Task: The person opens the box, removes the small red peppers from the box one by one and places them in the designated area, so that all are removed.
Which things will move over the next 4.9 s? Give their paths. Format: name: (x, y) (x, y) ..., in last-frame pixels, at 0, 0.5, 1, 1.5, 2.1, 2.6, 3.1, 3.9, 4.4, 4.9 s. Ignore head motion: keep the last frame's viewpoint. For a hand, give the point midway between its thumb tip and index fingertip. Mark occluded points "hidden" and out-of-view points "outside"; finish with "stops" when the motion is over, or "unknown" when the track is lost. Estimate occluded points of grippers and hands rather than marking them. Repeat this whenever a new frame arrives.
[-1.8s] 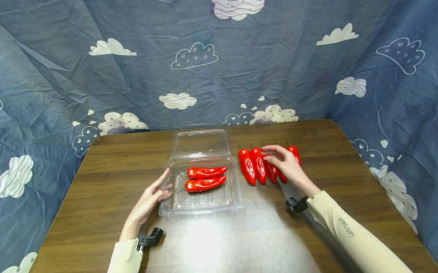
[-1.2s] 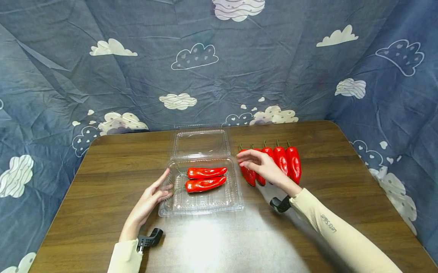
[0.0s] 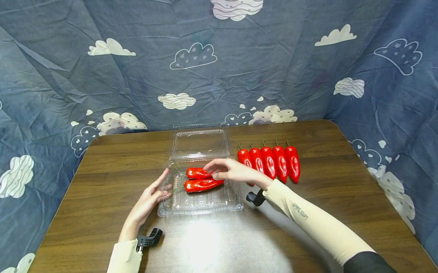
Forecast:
red pepper: (203, 185) (203, 185) (204, 187) (203, 191) (202, 195) (201, 195) (201, 195) (204, 191) (210, 180) (220, 172)
right hand: (216, 173) (211, 180) (211, 186) (210, 191) (212, 195) (214, 191) (210, 196) (211, 191) (217, 179) (226, 170)

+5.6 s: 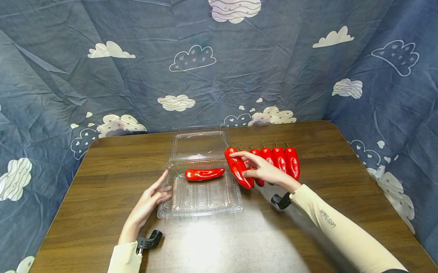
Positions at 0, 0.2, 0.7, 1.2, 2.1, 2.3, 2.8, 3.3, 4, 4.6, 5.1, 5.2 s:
red pepper: (237, 168) (242, 167) (254, 165) (266, 162) (287, 160) (290, 160) (301, 158) (305, 162) (303, 164) (303, 164) (308, 165) (308, 165)
right hand: (243, 164) (248, 163) (259, 160) (272, 158) (292, 155) (295, 154) (305, 152) (311, 155) (309, 158) (315, 153) stops

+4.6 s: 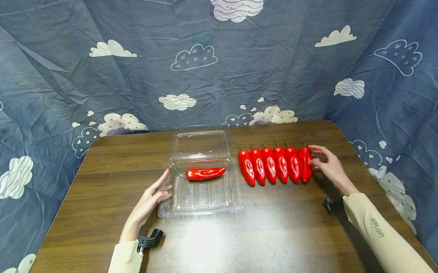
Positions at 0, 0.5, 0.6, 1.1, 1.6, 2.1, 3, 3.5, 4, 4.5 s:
right hand: (316, 153) (315, 150) (316, 150) (314, 154) (312, 152) (300, 150) (259, 155) (242, 160) (228, 163) (217, 168)

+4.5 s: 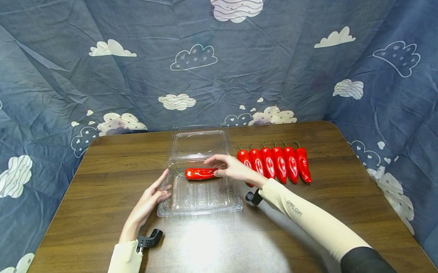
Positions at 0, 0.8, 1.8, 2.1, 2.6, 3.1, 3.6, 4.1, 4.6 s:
red pepper: (204, 174) (203, 176) (202, 184) (202, 184) (205, 178) (211, 172) (223, 165) (237, 162) (249, 162)
right hand: (216, 168) (209, 175) (208, 184) (208, 182) (210, 176) (216, 170) (228, 163) (240, 159) (253, 157)

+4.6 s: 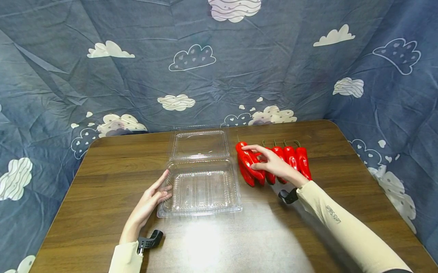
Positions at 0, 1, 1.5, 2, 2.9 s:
red pepper: (249, 162) (284, 161) (303, 159) (315, 159) (315, 163)
right hand: (253, 157) (287, 154) (305, 152) (318, 153) (320, 156)

